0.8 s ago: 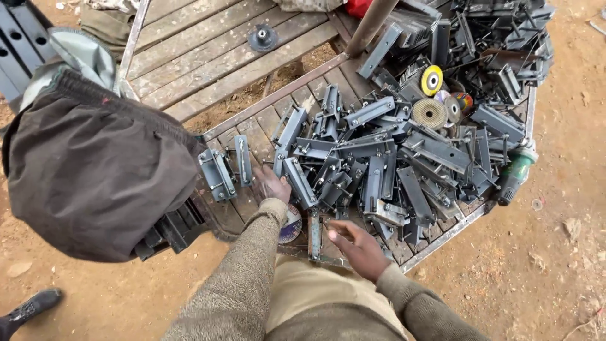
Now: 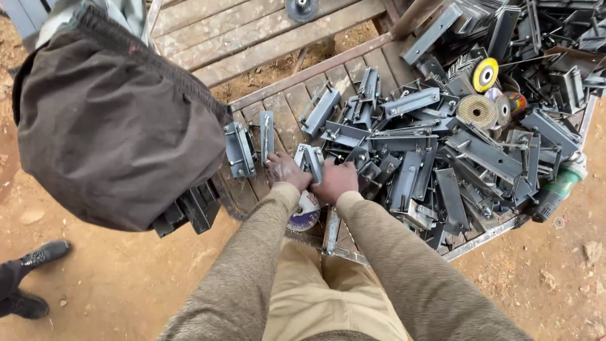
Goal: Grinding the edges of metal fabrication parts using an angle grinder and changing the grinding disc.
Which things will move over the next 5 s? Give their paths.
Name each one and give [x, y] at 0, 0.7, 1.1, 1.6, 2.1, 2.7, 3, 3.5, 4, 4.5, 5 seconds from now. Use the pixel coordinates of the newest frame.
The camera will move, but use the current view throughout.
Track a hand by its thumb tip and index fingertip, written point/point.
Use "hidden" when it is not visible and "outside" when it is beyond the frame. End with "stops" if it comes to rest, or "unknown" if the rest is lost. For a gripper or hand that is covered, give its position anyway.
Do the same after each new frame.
grey metal bracket with bolts: [309, 162] [267, 152] [245, 148] [256, 146] [270, 140] [265, 132] [268, 145] stops
grey metal bracket with bolts: hidden [365, 191] [314, 161] [272, 146] [287, 151] stops
dark steel bracket pair with long bolts: [452, 199] [452, 199] [452, 199] [452, 199] [452, 199] [452, 199] [452, 199] [411, 170] [350, 163] [364, 170] [384, 220]
left hand: [299, 171]/[281, 159] [265, 176]/[262, 162] [259, 168]/[246, 161] [265, 169]/[256, 158] [315, 163]/[308, 155] [285, 141]/[250, 128] [367, 132]/[348, 111] [433, 163]/[436, 161] [373, 151]/[364, 175] [367, 149]/[364, 160] [378, 187]/[407, 202]
right hand: [312, 187]/[328, 171] [359, 198]/[344, 185] [302, 180]/[320, 159] [284, 167]/[287, 148] [394, 135]/[391, 135] [432, 162]/[447, 149] [463, 172]/[464, 172] [423, 196]/[423, 195] [437, 220]/[446, 205] [434, 215]/[449, 203] [443, 201]/[452, 198]

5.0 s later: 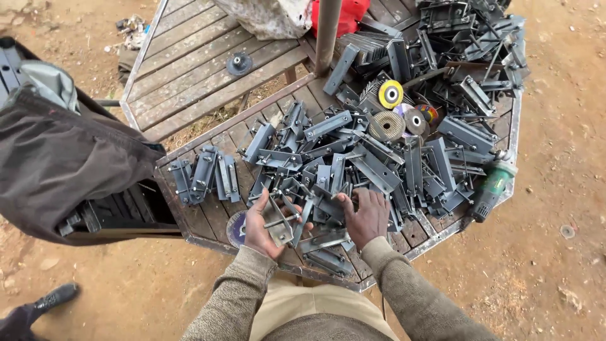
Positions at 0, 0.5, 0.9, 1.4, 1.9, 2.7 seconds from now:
dark steel bracket pair with long bolts: [284, 220] [272, 232] [279, 234] [304, 241] [302, 235] [307, 243]
left hand: [264, 189]/[290, 199] [254, 200]/[285, 205] [277, 223]/[288, 203] [280, 219]/[294, 219] [290, 233]/[296, 225] [312, 247]/[305, 235]
right hand: [339, 199]/[353, 197] [323, 208]/[340, 195] [305, 220]/[298, 211] [305, 225]/[304, 223] [324, 218]/[314, 229] [304, 226]/[304, 233]

